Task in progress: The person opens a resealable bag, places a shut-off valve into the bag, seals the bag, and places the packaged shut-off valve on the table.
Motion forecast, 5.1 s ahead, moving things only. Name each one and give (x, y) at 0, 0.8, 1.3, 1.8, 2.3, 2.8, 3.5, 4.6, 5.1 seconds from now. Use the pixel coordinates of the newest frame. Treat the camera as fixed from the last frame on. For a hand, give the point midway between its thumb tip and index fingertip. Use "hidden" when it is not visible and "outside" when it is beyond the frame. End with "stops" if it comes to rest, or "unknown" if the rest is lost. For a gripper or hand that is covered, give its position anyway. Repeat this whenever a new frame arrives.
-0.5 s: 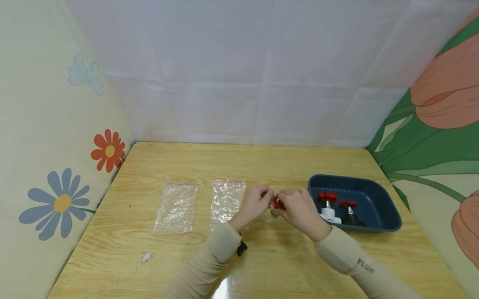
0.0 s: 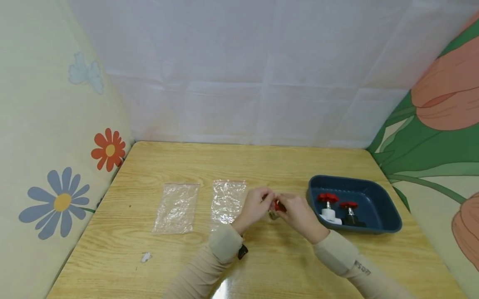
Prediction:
clear resealable plastic bag: (275, 215) (275, 217) (275, 217) (276, 217) (278, 217) (279, 216) (279, 215) (280, 211) (282, 208)
right hand: (278, 209) (277, 213) (281, 216) (284, 217) (290, 211) (293, 217) (296, 218) (304, 210) (308, 209)

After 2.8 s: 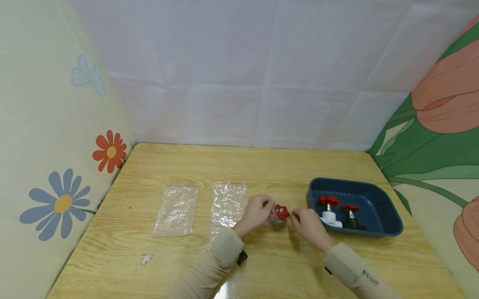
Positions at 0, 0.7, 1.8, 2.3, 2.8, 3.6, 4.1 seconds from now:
clear resealable plastic bag: (279, 218) (280, 218) (280, 213) (282, 210) stops
right hand: (294, 219) (296, 221) (304, 213) (308, 211) stops

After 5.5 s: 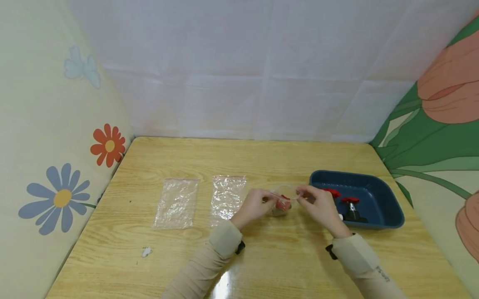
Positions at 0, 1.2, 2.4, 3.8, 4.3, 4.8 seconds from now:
left hand: (281, 202) (277, 193) (278, 195) (277, 197) (277, 195) (275, 192)

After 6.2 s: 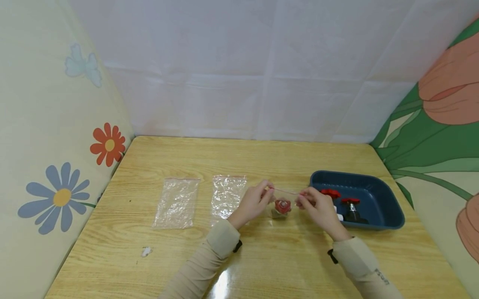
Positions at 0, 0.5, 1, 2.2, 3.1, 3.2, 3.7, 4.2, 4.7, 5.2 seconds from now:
right hand: (302, 198) (301, 198) (300, 198) (300, 198) (299, 199) (299, 199) (296, 197) (295, 197) stops

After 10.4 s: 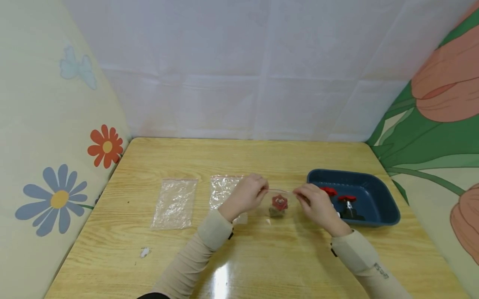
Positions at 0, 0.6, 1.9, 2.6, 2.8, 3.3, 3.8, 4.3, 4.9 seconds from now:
clear resealable plastic bag: (279, 204) (278, 203) (272, 200) (270, 198) stops
left hand: (270, 192) (274, 192) (266, 193) (258, 183) (259, 184) (258, 184) (253, 182) (245, 187) (228, 195)
right hand: (298, 196) (292, 199) (283, 187) (282, 184) (282, 183) (283, 178) (281, 175) (269, 186) (263, 196)

